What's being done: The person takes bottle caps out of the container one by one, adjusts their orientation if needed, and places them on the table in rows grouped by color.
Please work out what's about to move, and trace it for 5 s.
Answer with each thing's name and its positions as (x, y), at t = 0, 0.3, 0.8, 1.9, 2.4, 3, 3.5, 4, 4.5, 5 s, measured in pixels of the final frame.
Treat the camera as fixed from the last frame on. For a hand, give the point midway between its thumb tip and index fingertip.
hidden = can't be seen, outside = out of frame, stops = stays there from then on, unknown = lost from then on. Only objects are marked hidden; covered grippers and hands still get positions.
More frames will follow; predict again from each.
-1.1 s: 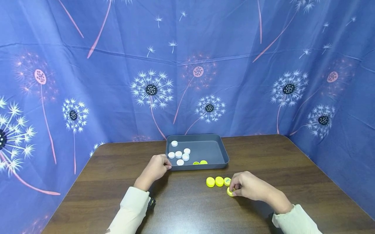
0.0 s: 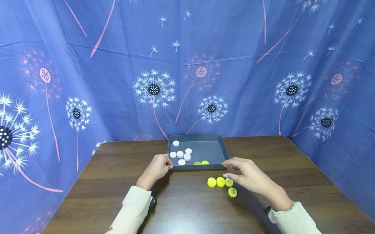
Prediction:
yellow bottle cap: (205, 162) (205, 162) (205, 162) (206, 161) (208, 160) (209, 158) (216, 160) (220, 178) (223, 188) (223, 190)
right hand: (227, 171) (219, 159) (207, 157) (209, 164) (213, 162) (211, 161) (216, 163) (222, 184) (225, 192) (226, 195)

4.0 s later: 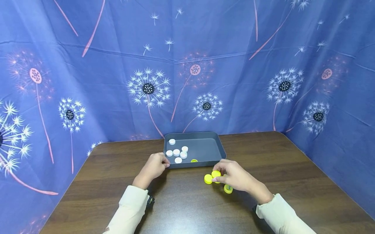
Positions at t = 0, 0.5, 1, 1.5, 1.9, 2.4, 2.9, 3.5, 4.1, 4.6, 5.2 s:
yellow bottle cap: (216, 174) (219, 184) (219, 186) (220, 187) (220, 188) stops
right hand: (218, 180) (221, 188) (222, 191) (223, 192) (222, 193) (222, 192) (219, 189) (207, 167) (196, 156) (193, 159) (193, 161)

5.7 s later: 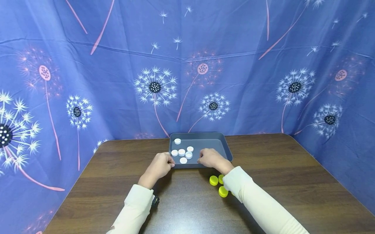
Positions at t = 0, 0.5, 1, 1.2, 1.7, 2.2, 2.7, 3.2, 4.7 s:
yellow bottle cap: hidden hidden (202, 156) (205, 158) (215, 176) (217, 189) (216, 190) (214, 192) (217, 192)
right hand: (203, 162) (203, 162) (204, 158) (205, 160) (218, 180) (220, 194) (220, 195) (217, 196) (229, 164)

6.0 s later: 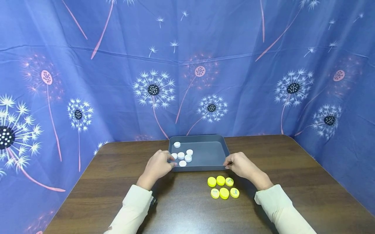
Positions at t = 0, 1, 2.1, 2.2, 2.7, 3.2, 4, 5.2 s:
white bottle cap: (183, 163) (185, 163) (183, 162) (184, 160) (190, 162) (197, 175) (198, 182) (198, 182)
left hand: (179, 164) (186, 167) (185, 166) (185, 164) (194, 165) (202, 178) (202, 185) (192, 161)

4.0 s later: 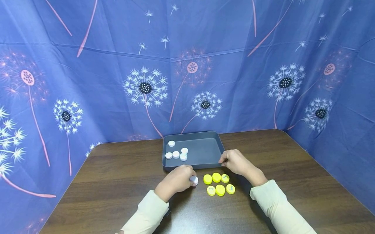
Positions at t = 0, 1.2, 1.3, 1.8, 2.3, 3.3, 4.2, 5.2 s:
white bottle cap: (183, 157) (183, 157) (183, 157) (183, 157) (186, 157) (187, 151) (192, 172) (197, 194)
left hand: (198, 184) (187, 160) (187, 157) (190, 156) (187, 159) (190, 152) (198, 175) (199, 201)

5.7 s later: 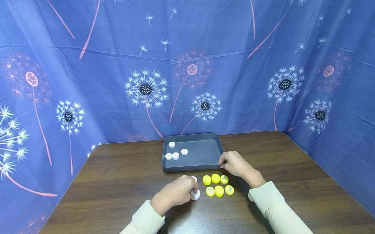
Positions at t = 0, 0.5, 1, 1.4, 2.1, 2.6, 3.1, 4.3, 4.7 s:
white bottle cap: (185, 151) (185, 151) (185, 151) (185, 151) (186, 152) (186, 152) (186, 154) (180, 153) (182, 170)
left hand: (196, 198) (198, 197) (189, 175) (187, 153) (190, 153) (189, 153) (189, 154) (186, 156) (186, 175)

